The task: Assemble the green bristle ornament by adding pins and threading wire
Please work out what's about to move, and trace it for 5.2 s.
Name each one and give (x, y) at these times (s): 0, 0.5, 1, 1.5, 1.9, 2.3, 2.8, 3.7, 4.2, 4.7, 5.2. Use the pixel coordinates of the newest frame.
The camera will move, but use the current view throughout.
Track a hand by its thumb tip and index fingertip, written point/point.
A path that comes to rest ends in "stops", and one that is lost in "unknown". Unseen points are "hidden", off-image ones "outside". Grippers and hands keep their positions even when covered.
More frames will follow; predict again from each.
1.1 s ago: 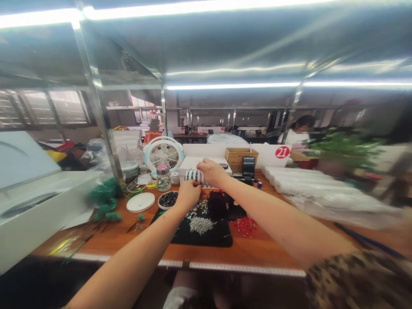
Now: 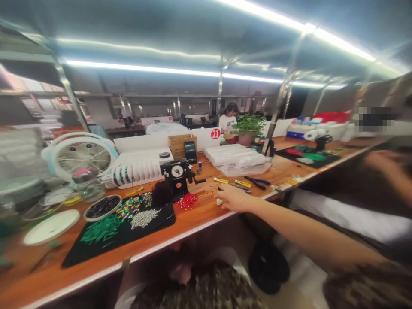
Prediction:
green bristle pin bundle: (53, 246) (53, 246) (53, 246) (53, 246) (53, 246) (50, 250) (46, 255) (155, 283) (146, 290) (141, 294) (155, 295)
right hand: (223, 205)/(216, 202) (221, 198)/(214, 203) (192, 289)/(194, 292) (204, 300)/(217, 307) outside/(197, 288) outside (176, 305)/outside (169, 272)/(174, 283) (166, 285)/(170, 298) (167, 295)/(169, 302) (162, 300)/(164, 298)

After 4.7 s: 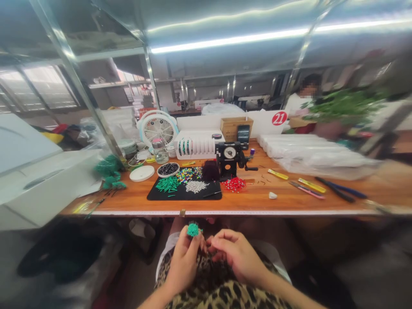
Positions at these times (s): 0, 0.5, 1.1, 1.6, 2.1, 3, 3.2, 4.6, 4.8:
green bristle pin bundle: (193, 230) (202, 236) (181, 222) (202, 233) (195, 229) (188, 230) (188, 229) (193, 232) (185, 229)
left hand: (203, 231)/(201, 243) (212, 239)/(210, 245) (194, 223)/(192, 230) (213, 236)/(210, 251) (206, 232)/(204, 248) (201, 231)/(194, 242) (201, 231)/(194, 242) (199, 234)/(196, 246) (192, 227)/(189, 240)
right hand: (211, 240)/(212, 246) (207, 242)/(207, 241) (215, 252)/(222, 263) (210, 231)/(214, 242) (209, 236)/(211, 250) (219, 242)/(216, 247) (219, 243)/(216, 248) (209, 251)/(212, 260) (208, 249)/(213, 259)

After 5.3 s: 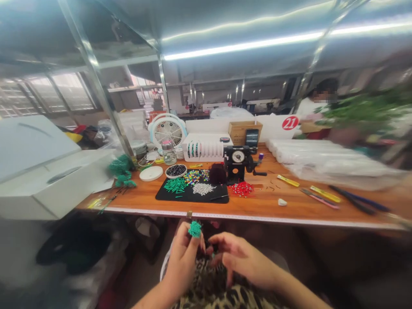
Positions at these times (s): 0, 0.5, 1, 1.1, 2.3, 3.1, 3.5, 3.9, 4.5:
green bristle pin bundle: (195, 229) (177, 223) (191, 238) (191, 239) (173, 203) (192, 241) (192, 241) (194, 243) (194, 239)
left hand: (198, 228)/(196, 240) (184, 224)/(185, 227) (209, 232)/(208, 239) (210, 232)/(209, 240) (181, 203)/(182, 200) (213, 233)/(212, 246) (212, 233)/(211, 247) (218, 238)/(214, 248) (215, 235)/(215, 246)
right hand: (220, 253)/(215, 251) (218, 248)/(226, 260) (214, 255)/(222, 264) (215, 258)/(222, 266) (215, 254)/(223, 261) (218, 240)/(221, 249) (214, 240)/(219, 247) (214, 236)/(213, 245) (215, 243)/(218, 252)

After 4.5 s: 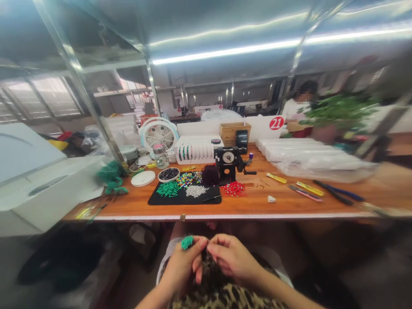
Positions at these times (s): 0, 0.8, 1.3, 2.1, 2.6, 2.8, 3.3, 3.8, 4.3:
green bristle pin bundle: (187, 243) (196, 240) (192, 236) (198, 244) (179, 229) (190, 232) (195, 236) (193, 238) (194, 240)
left hand: (208, 237)/(208, 248) (206, 242)/(205, 257) (201, 240)/(196, 254) (210, 246)/(205, 252) (191, 232)/(189, 241) (200, 235)/(198, 243) (205, 239)/(201, 253) (202, 241)/(195, 251) (203, 242)/(197, 251)
right hand: (208, 245)/(212, 254) (207, 239)/(211, 250) (207, 247)/(209, 256) (205, 247)/(204, 249) (208, 268)/(212, 273) (210, 245)/(213, 254) (210, 239)/(211, 249) (211, 256)/(214, 259) (212, 253)/(217, 253)

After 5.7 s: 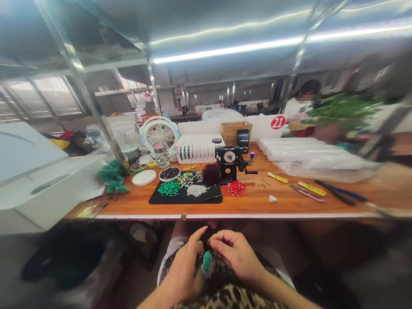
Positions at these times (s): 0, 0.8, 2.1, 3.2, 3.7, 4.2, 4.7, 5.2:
green bristle pin bundle: (207, 263) (201, 234) (196, 236) (200, 243) (185, 233) (202, 242) (201, 240) (192, 234)
left hand: (205, 269)/(206, 233) (206, 246)/(207, 242) (204, 241)/(196, 251) (208, 245)/(204, 250) (193, 231)/(189, 243) (214, 244)/(211, 253) (209, 244)/(206, 251) (202, 237)/(195, 250)
right hand: (210, 241)/(209, 248) (207, 236)/(208, 244) (210, 241)/(207, 248) (203, 250)/(200, 252) (209, 259)/(214, 269) (208, 235)/(210, 245) (208, 238)/(209, 245) (210, 241)/(210, 242)

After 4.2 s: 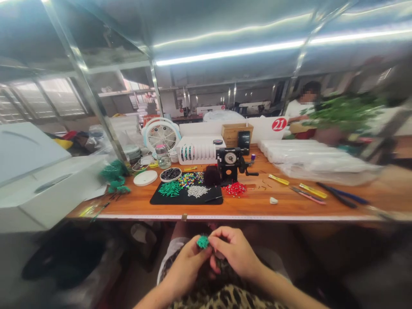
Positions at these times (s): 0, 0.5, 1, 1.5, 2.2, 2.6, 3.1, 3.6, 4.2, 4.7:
green bristle pin bundle: (203, 243) (202, 241) (193, 234) (197, 238) (196, 239) (193, 241) (191, 246) (193, 248) (181, 228) (205, 233)
left hand: (216, 244)/(212, 254) (210, 245)/(207, 252) (204, 238)/(196, 250) (205, 243)/(194, 260) (207, 242)/(200, 252) (206, 241)/(199, 254) (204, 242)/(205, 247) (207, 245)/(209, 250) (195, 225)/(195, 225) (219, 235)/(211, 245)
right hand: (209, 235)/(211, 246) (209, 239)/(210, 246) (211, 242)/(211, 243) (213, 239)/(212, 241) (217, 239)/(213, 245) (213, 249)/(210, 245) (223, 238)/(226, 250) (230, 264)/(223, 243) (256, 207)/(253, 205) (216, 258)/(218, 266)

